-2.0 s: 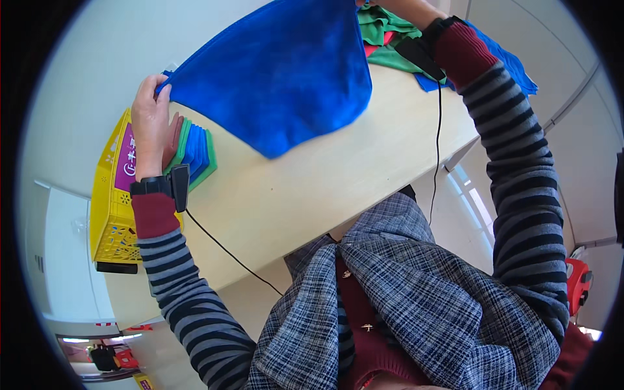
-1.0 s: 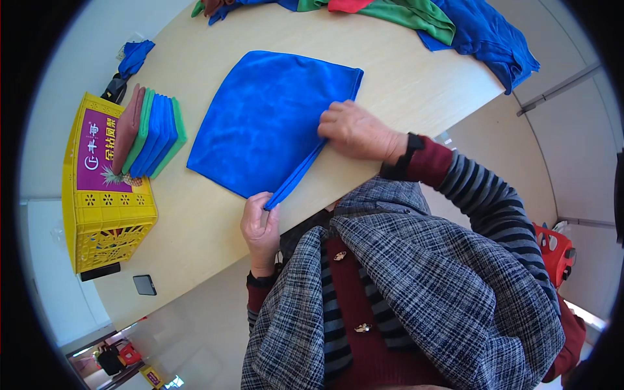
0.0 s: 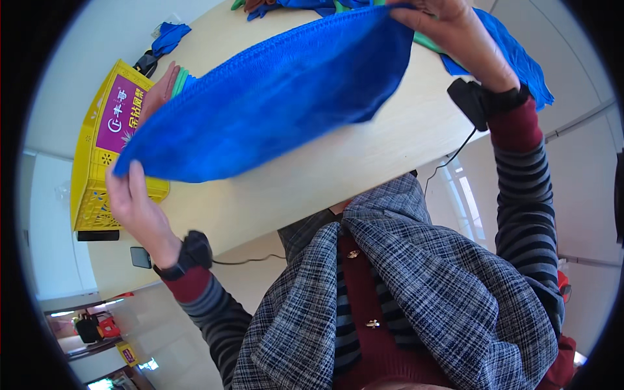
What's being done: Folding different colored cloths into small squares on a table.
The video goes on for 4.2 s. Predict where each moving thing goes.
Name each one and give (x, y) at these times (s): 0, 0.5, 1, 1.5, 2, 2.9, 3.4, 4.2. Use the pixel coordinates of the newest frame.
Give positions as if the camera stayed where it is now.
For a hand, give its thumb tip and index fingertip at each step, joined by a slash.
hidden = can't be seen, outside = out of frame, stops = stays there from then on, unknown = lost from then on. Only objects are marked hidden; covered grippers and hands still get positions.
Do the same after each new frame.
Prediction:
blue cloth: (273, 102) (282, 46) (312, 131) (316, 143) stops
left hand: (137, 159)/(135, 149) (150, 77)/(152, 72) (251, 210)/(254, 199) (276, 112)/(267, 93) (266, 114)/(252, 97) (288, 222)/(278, 187) (289, 230)/(281, 193) (290, 230)/(278, 196)
right hand: (394, 19)/(391, 11) outside (406, 161)/(404, 155) (306, 97)/(311, 73) (344, 80)/(352, 59) (388, 152)/(391, 125) stops

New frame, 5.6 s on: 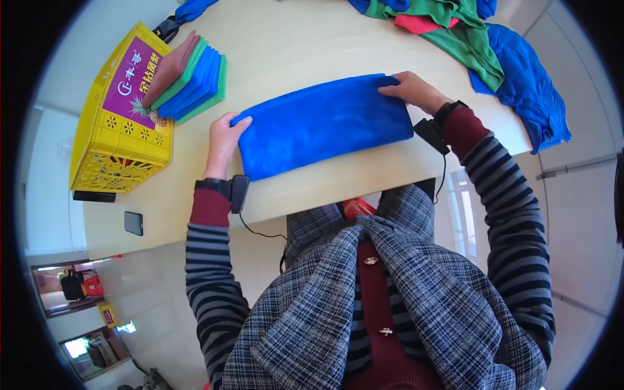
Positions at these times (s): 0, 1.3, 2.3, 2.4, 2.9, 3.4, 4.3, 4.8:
blue cloth: (322, 122) (323, 130) (329, 125) (326, 122) (319, 129) (313, 129) (353, 124) (350, 123)
left hand: (248, 119)/(246, 118) (250, 163)/(236, 146) (281, 156)/(271, 132) (288, 152)/(278, 127) (268, 139)/(250, 116) (258, 151)/(252, 146) (366, 99)/(355, 67) (366, 84)/(371, 80)
right hand: (377, 87)/(378, 87) (402, 133)/(406, 117) (386, 128)/(398, 101) (368, 131)/(378, 102) (350, 124)/(358, 95) (319, 144)/(321, 116) (339, 198)/(337, 178) (361, 199)/(344, 179)

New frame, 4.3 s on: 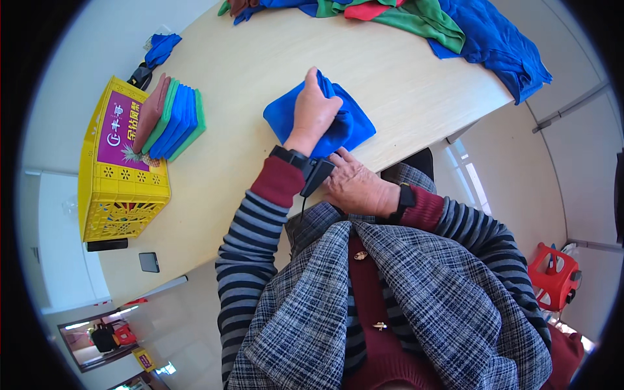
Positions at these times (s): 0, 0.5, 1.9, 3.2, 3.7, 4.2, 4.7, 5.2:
blue cloth: (327, 122) (316, 121) (316, 121) (316, 121) (316, 121) (316, 121) (323, 105) (318, 120)
left hand: (331, 96)/(314, 68) (318, 81)/(324, 76) (291, 139)/(294, 139) (289, 143)/(293, 143) (266, 139)/(270, 135) (336, 152)/(322, 112) (302, 138)/(290, 118) (316, 156)/(301, 132)
right hand: (328, 196)/(322, 177) (335, 188)/(319, 174) (504, 360)/(382, 368) unknown

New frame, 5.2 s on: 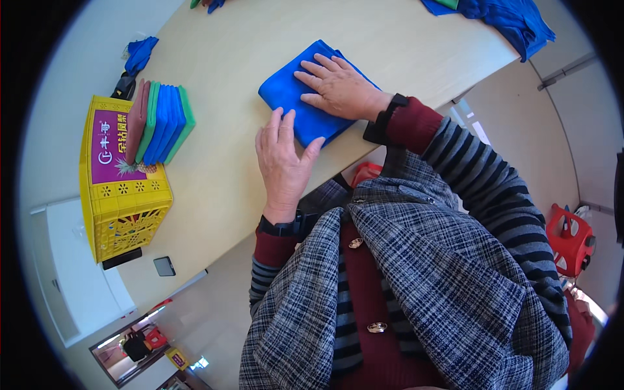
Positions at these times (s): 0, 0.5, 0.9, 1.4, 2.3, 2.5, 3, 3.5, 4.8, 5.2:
left hand: (313, 135)/(292, 111) (318, 138)/(302, 116) (306, 134)/(299, 112) (306, 142)/(302, 114) (309, 105)/(286, 82) unknown
right hand: (300, 101)/(297, 71) (343, 114)/(319, 85) (351, 102)/(327, 86) (358, 105)/(336, 86) (310, 95)/(306, 68) (316, 92)/(313, 64) (321, 83)/(323, 50) (306, 94)/(304, 68) (348, 140)/(330, 104) (345, 128)/(343, 109)

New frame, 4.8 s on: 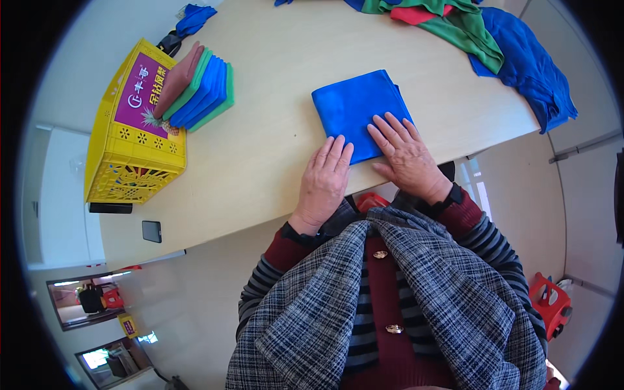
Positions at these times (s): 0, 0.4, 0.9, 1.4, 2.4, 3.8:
blue cloth: (361, 114) (365, 114) (366, 123) (373, 122) (369, 125) (299, 177)
left hand: (343, 168)/(347, 146) (349, 142)/(345, 119) (360, 149)/(353, 127) (375, 138)/(365, 107) (348, 116)/(334, 91) (300, 208)/(320, 207)
right hand: (376, 163)/(371, 126) (379, 151)/(381, 134) (363, 133)/(366, 104) (372, 134)/(382, 102) (372, 124)/(383, 94) (311, 168)/(316, 133)

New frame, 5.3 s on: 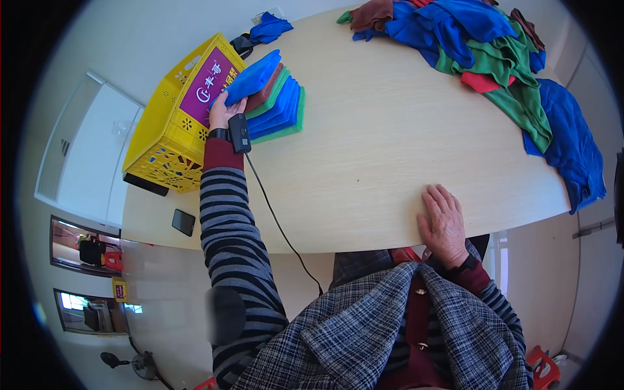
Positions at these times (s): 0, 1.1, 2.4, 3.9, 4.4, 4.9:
green cloth: (522, 110) (522, 110) (526, 111) (403, 202) (401, 205) (401, 208)
left hand: (225, 89)/(231, 90) (267, 86)/(260, 73) (363, 226)/(363, 211) (387, 208)/(380, 202) (393, 208)/(389, 203) (398, 202)/(392, 197)
right hand: (424, 216)/(428, 194) (444, 196)/(445, 184) (548, 116)/(550, 116) (417, 201)/(417, 190) (408, 190)/(409, 183) (410, 199)/(408, 196)

